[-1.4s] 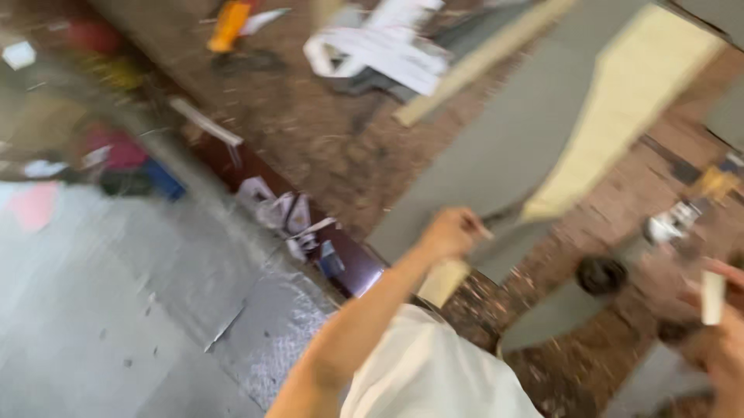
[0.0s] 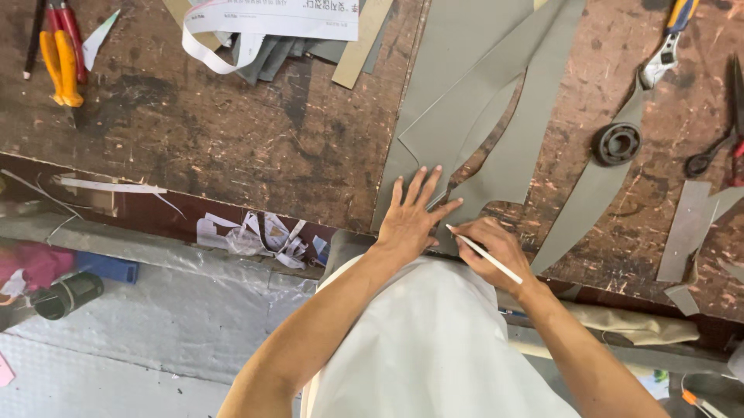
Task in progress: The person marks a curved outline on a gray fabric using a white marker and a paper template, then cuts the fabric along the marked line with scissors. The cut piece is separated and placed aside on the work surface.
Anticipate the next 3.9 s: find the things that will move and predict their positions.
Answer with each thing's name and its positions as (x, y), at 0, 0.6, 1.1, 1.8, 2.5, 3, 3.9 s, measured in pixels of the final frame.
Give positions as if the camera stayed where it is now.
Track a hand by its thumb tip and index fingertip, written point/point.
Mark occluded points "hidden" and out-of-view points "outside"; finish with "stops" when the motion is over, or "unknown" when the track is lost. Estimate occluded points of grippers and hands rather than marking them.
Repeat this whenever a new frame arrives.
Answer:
white marker pencil: (485, 254) (492, 267) (499, 241) (500, 234) (527, 215) (559, 312) (732, 380)
curved gray fabric piece with cream backing: (465, 104) (465, 104) (465, 104) (465, 104) (465, 104) (509, 64) (619, 110)
curved gray fabric piece: (517, 145) (517, 145) (517, 145) (517, 145) (517, 145) (517, 145) (520, 231)
left hand: (435, 244)/(462, 198) (435, 244)/(462, 197) (435, 244)/(462, 195) (449, 224)/(475, 174) (450, 228)/(475, 177) (544, 67)/(525, 35) (600, 175)/(607, 155)
right hand: (460, 244)/(455, 230) (465, 250)/(460, 240) (471, 231)/(467, 219) (478, 219)/(473, 207) (511, 204)/(515, 193) (549, 290)/(554, 282) (707, 335)/outside

